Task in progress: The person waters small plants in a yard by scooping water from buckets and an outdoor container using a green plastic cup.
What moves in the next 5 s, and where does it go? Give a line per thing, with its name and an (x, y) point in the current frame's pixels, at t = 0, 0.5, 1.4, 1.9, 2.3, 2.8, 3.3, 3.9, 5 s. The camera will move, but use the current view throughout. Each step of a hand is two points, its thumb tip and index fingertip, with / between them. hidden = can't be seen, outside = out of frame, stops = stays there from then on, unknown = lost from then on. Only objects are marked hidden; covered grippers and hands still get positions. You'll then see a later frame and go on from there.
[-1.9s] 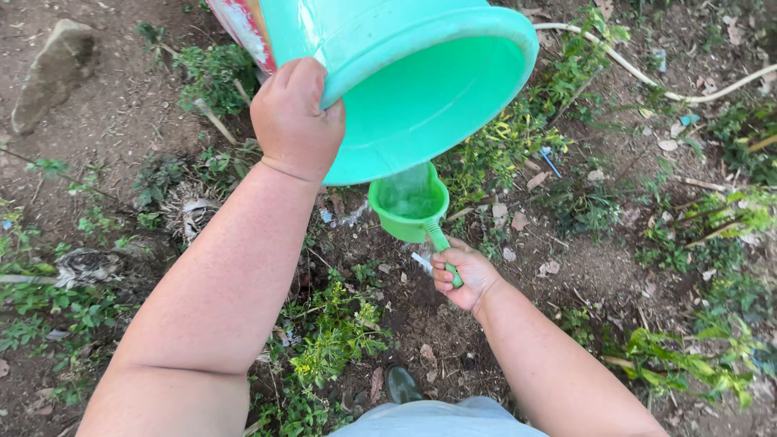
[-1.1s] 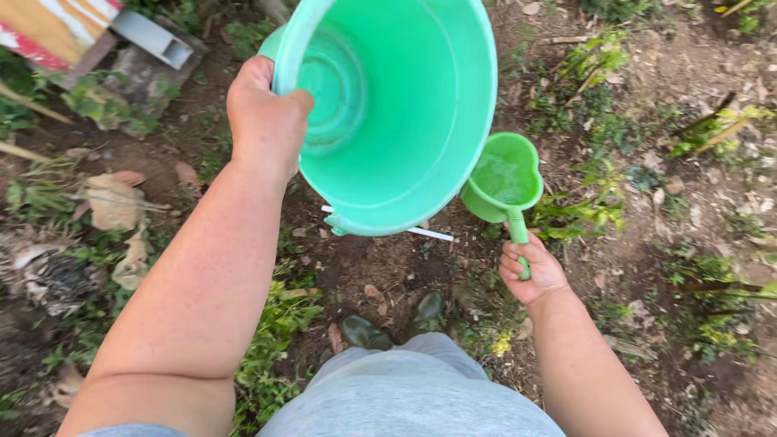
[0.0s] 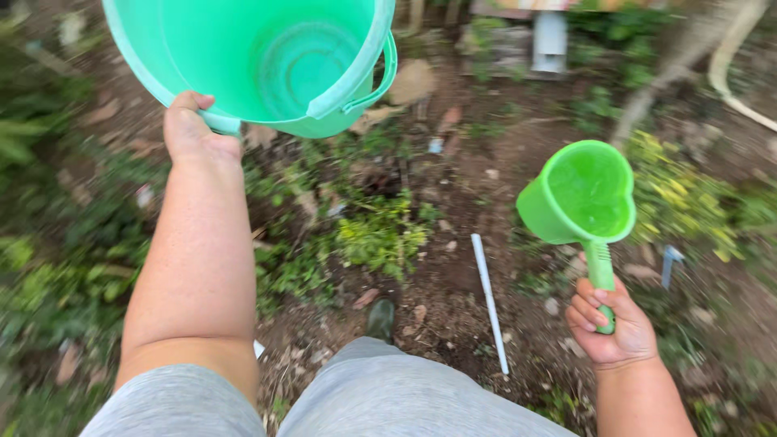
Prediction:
turquoise plastic bucket: (261, 51) (219, 124) (294, 145) (305, 133) stops
green heart-shaped plastic scoop cup: (578, 195) (448, 145) (522, 141) (689, 135) outside outside outside outside outside
left hand: (208, 97)/(199, 78) (191, 173)/(182, 172) (283, 147)/(262, 160) (508, 100)/(506, 104) (713, 133)/(712, 144) (728, 125)/(738, 125) (738, 115)/(740, 120) (730, 95)/(729, 104) (720, 125)/(698, 116)
right hand: (601, 292)/(584, 258) (478, 213)/(464, 194) (533, 215)/(523, 194) (689, 226)/(676, 201) outside outside outside outside outside

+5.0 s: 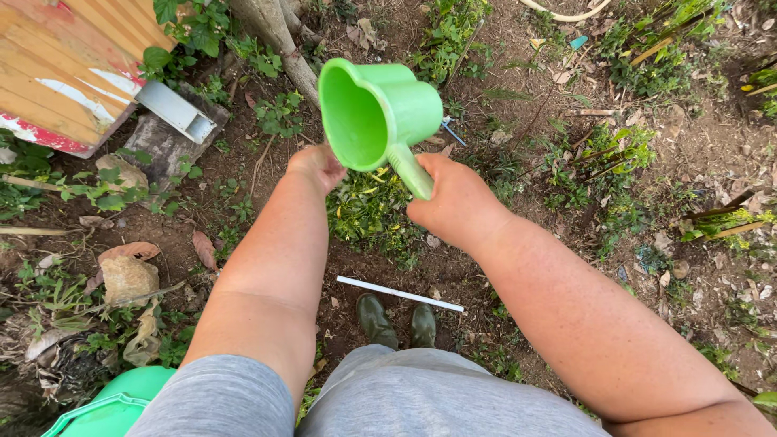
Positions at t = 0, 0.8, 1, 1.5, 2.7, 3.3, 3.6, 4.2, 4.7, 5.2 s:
green heart-shaped plastic scoop cup: (376, 114) (393, 126) (373, 136) (339, 103) (137, 221) outside outside outside outside outside
left hand: (336, 150)/(320, 144) (352, 157)/(358, 159) (342, 168)/(345, 170) (325, 136)/(335, 136) (167, 266)/(203, 247) (20, 290)/(41, 282) outside outside outside outside
right hand: (413, 207)/(413, 163) (430, 218)/(431, 172) (419, 229)/(411, 186) (412, 220)/(395, 171) (219, 261)/(215, 254) (53, 274)/(49, 252) outside outside outside outside

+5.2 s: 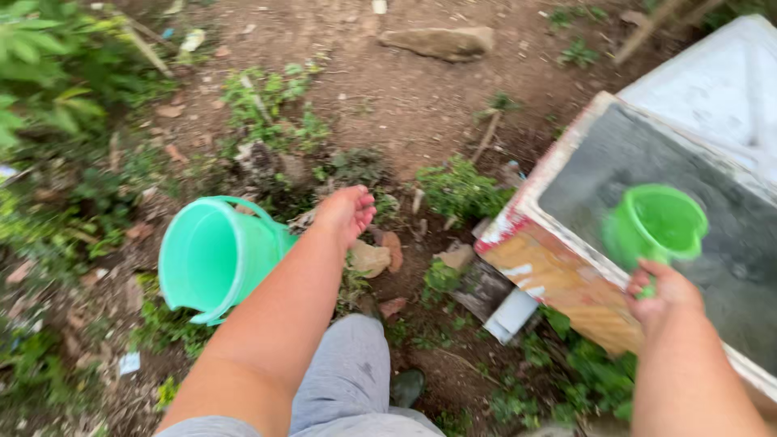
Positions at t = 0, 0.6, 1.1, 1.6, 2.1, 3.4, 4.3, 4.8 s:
green heart-shaped plastic scoop cup: (656, 227) (622, 130) (590, 68) (606, 35) (627, 15) (583, 22) (596, 24) (627, 22)
left hand: (363, 190)/(365, 192) (534, 126)/(533, 132) (516, 103)/(521, 105) (530, 87)/(527, 90) (549, 77)/(555, 83) (515, 71)/(518, 83) (524, 81)/(532, 92) (536, 98)/(543, 105)
right hand: (639, 260)/(647, 265) (607, 211)/(616, 202) (578, 153)/(590, 148) (589, 114)/(608, 113) (608, 93)/(630, 92) (586, 103)/(603, 95) (592, 104)/(611, 95) (611, 110)/(632, 99)

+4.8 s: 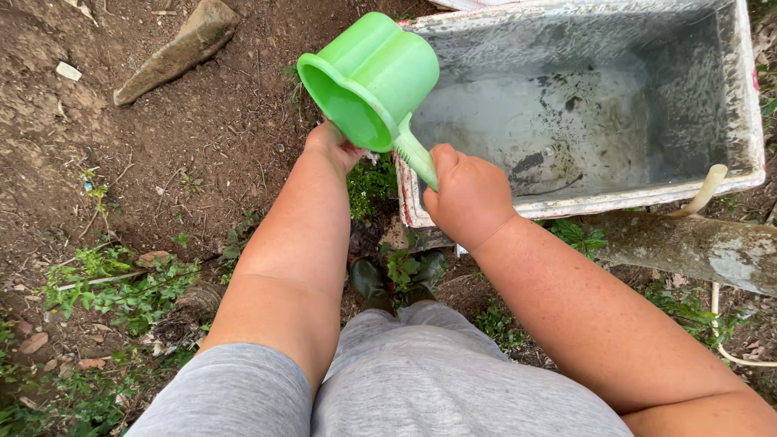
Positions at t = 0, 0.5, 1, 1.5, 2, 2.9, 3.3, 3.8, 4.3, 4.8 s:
green heart-shaped plastic scoop cup: (368, 81) (342, 58) (388, 50) (573, 80) (515, 122) (483, 103) (475, 14) outside outside outside
left hand: (341, 120)/(351, 114) (341, 78)/(355, 70) (322, 93)/(334, 93) (251, 120)/(257, 121) (242, 146)/(249, 147) (186, 205)/(193, 203) (56, 213)/(69, 210) outside outside outside
right hand: (432, 188)/(440, 167) (420, 175)/(424, 158) (455, 156)/(461, 139) (531, 160)/(552, 157) (500, 179)/(512, 175) (481, 154)/(485, 156) (479, 91)/(485, 94) (305, 34)/(310, 28) (4, 25)/(4, 16) outside

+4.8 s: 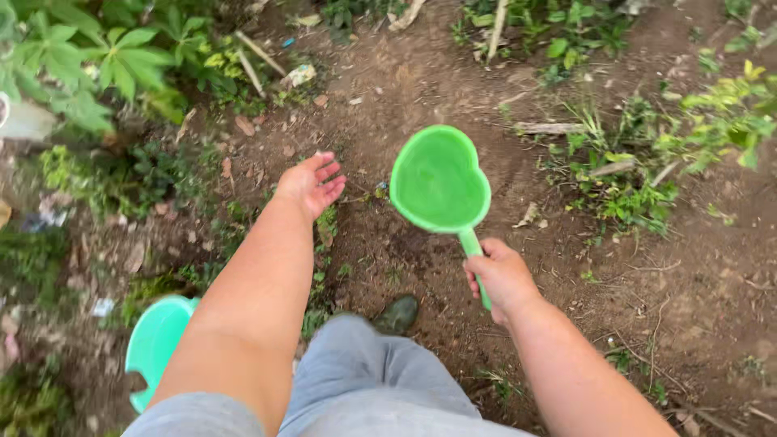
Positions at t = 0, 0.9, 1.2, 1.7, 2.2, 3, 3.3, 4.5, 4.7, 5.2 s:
green heart-shaped plastic scoop cup: (438, 180) (281, 72) (278, 72) (279, 65) (295, 72) (286, 72) (287, 72) (340, 90) (339, 98) (312, 102)
left hand: (324, 154)/(332, 156) (262, 121)/(273, 122) (256, 119)/(269, 120) (267, 121)/(276, 123) (284, 135)/(295, 135) (281, 151)/(294, 150) (288, 151)/(301, 150) (317, 205)/(320, 205) (324, 192)/(327, 193) (331, 199)/(334, 192)
right hand: (466, 265)/(468, 260) (343, 151)/(350, 142) (338, 143)/(345, 131) (345, 130)/(353, 115) (364, 129)/(370, 111) (363, 127)/(369, 107) (366, 127)/(371, 109) (395, 142)/(405, 130) (396, 152)/(403, 138) (386, 161)/(387, 143)

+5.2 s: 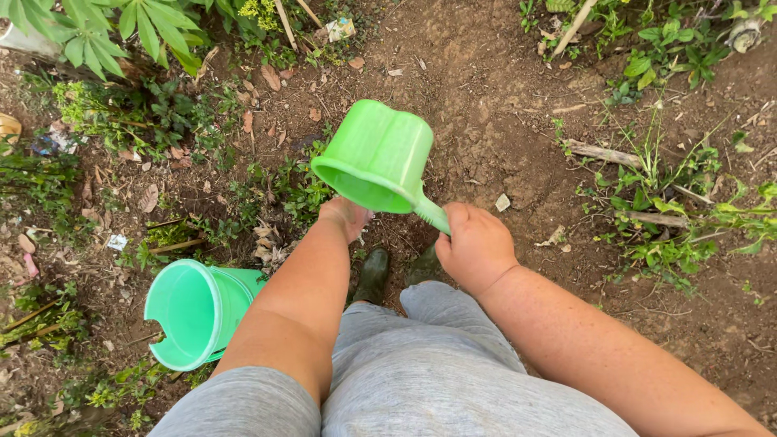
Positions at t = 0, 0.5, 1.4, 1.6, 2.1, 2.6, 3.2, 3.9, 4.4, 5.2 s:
green heart-shaped plastic scoop cup: (374, 157) (362, 155) (563, 256) (611, 352) outside outside outside outside outside outside
left hand: (363, 212)/(366, 201) (367, 183)/(372, 187) (405, 176)/(404, 174) (453, 211)/(451, 210) (535, 334)/(530, 332) (528, 374)/(525, 370) (534, 355)/(531, 352) (729, 294)/(720, 288) outside outside
right hand: (444, 235)/(448, 216) (439, 238)/(440, 213) (547, 335)/(563, 326) (569, 407)/(569, 408) outside outside outside outside outside outside

